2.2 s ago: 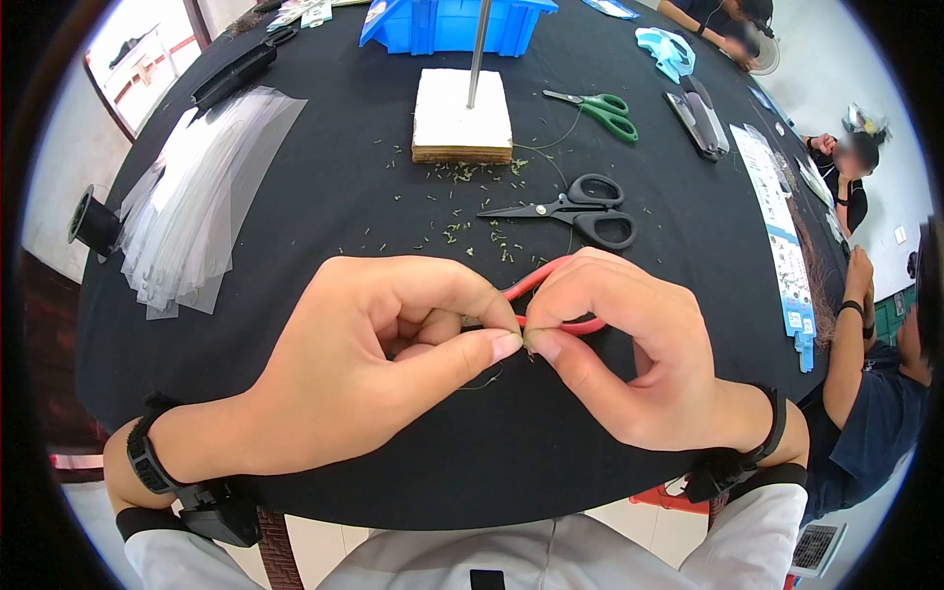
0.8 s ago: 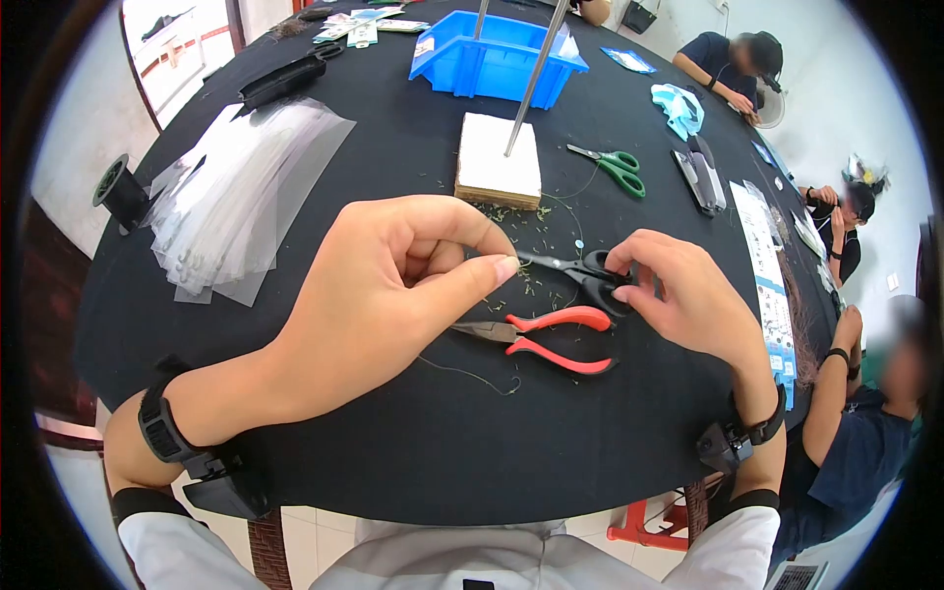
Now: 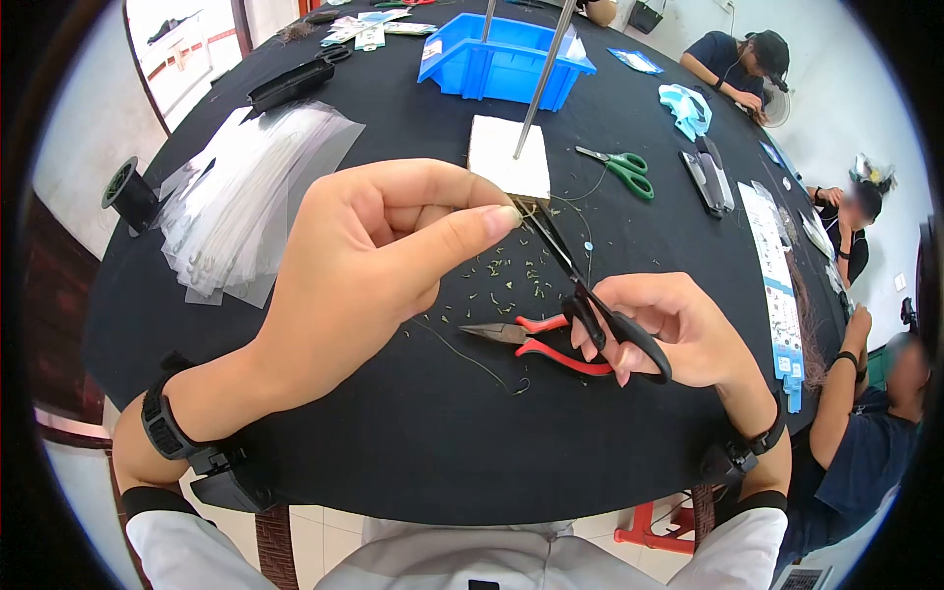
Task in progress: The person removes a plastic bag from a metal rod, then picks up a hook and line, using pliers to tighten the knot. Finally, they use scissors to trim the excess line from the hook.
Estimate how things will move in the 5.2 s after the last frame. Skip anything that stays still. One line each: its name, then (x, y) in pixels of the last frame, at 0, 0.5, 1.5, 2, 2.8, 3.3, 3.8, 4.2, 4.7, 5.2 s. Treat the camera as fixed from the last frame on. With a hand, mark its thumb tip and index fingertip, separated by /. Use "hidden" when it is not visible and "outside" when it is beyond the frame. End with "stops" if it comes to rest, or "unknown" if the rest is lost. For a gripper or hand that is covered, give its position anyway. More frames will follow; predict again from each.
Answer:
black scissors: (584, 292) (578, 299) (572, 299) (573, 295) (582, 298) (575, 300) (579, 292) (590, 240) stops
fishing hook with green line: (525, 214) (519, 217) (516, 219) (514, 225) (518, 217) (517, 218) (515, 224) (534, 246) (542, 263) (507, 274)
left hand: (497, 214)/(492, 221) (498, 221)/(493, 224) (494, 224)/(493, 231) (495, 227)/(490, 233) (493, 219)/(493, 224) (496, 217)/(494, 227) (494, 223)/(492, 232) (510, 243)/(508, 246) (511, 257)/(514, 257) (445, 239)/(430, 215)
right hand: (601, 363)/(579, 332) (587, 364)/(580, 336) (580, 362)/(582, 342) (585, 356)/(593, 343) (588, 362)/(589, 338) (579, 360)/(587, 340) (589, 349)/(597, 339) (637, 252)/(635, 230) (569, 264)/(546, 285) (546, 353)/(556, 343)

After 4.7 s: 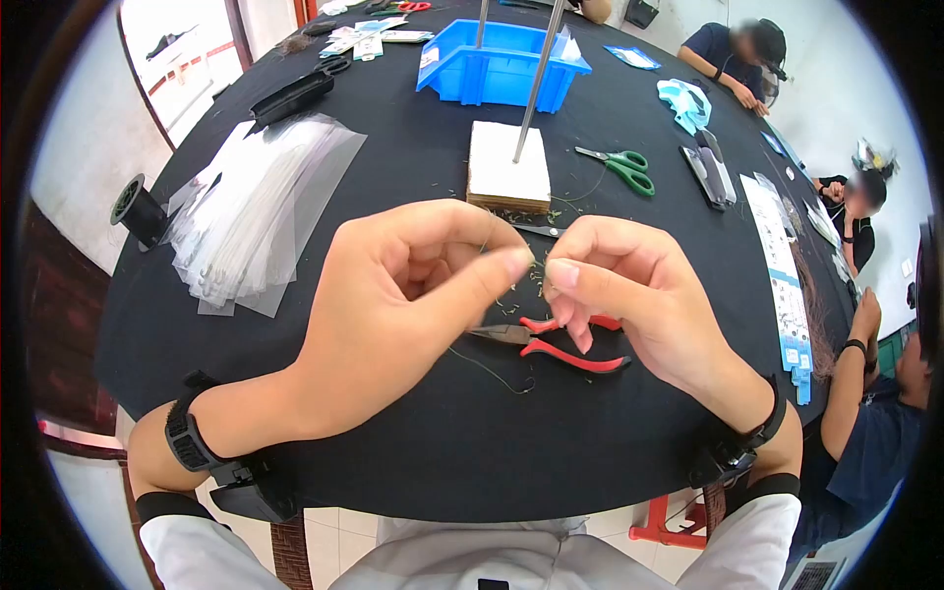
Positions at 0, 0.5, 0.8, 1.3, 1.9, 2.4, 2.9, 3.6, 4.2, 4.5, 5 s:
fishing hook with green line: (538, 265) (508, 277) (510, 274) (562, 309) (593, 298) (563, 294) (566, 300) (568, 316) (573, 320) (575, 313) (578, 307)
fishing hook with green line: (491, 372) (491, 372) (513, 379) (565, 339) (580, 362) (550, 300) (552, 305) (559, 322) (568, 336) (537, 369) (554, 378)
left hand: (507, 261)/(512, 260) (445, 246)/(431, 223) (487, 394)/(494, 369) (527, 337)/(543, 323) (547, 365)/(568, 345) (537, 312)/(536, 295) (541, 317)/(541, 304) (520, 328)/(538, 312) (537, 343)/(552, 324) (520, 303)/(524, 300) (523, 388)/(541, 363)
right hand: (564, 265)/(544, 286) (548, 352)/(558, 342) (553, 335)/(554, 339) (582, 310)/(576, 348) (584, 335)/(582, 381) (568, 346)/(561, 315) (565, 335)/(559, 315) (584, 324)/(566, 327) (576, 344)/(576, 334) (584, 328)/(576, 328) (588, 313)/(585, 325)

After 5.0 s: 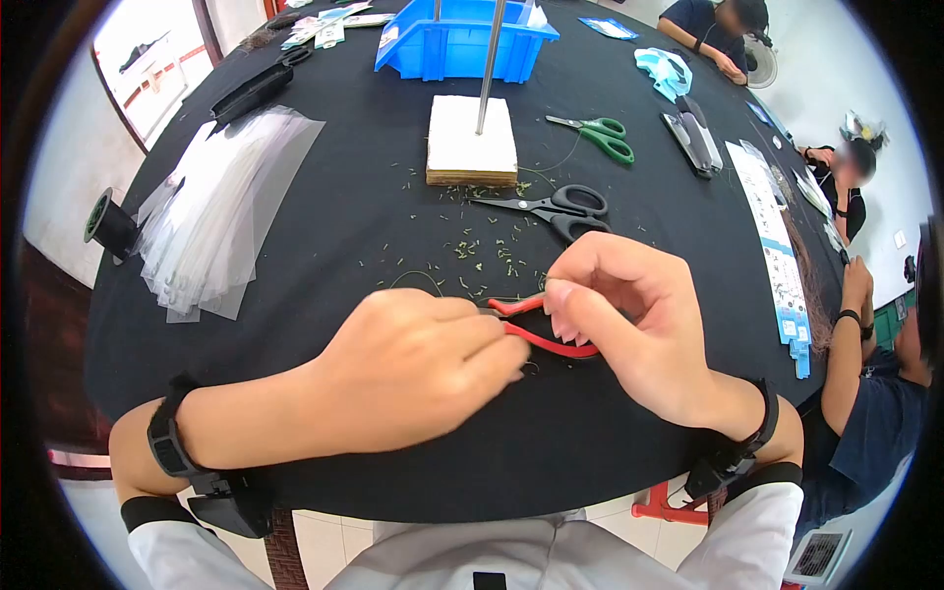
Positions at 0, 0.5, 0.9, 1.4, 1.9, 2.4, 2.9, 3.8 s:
fishing hook with green line: (547, 286) (540, 283) (560, 309) (565, 336) (562, 349) (556, 347) (571, 305) (455, 97)
fishing hook with green line: (528, 366) (554, 365) (548, 329) (555, 348) (552, 355) (545, 350) (568, 327) (453, 130)
left hand: (494, 378)/(510, 350) (514, 372)/(515, 345) (529, 334)/(529, 344) (543, 341)/(535, 366) (539, 333)/(535, 363) (535, 326)/(535, 360) (543, 376)/(548, 332) (395, 269)/(393, 277)
right hand: (559, 292)/(556, 306) (553, 291)/(547, 289) (568, 318)/(558, 311) (574, 337)/(568, 335) (577, 347)/(568, 333) (569, 344)/(568, 324) (591, 316)/(580, 306) (480, 72)/(475, 98)

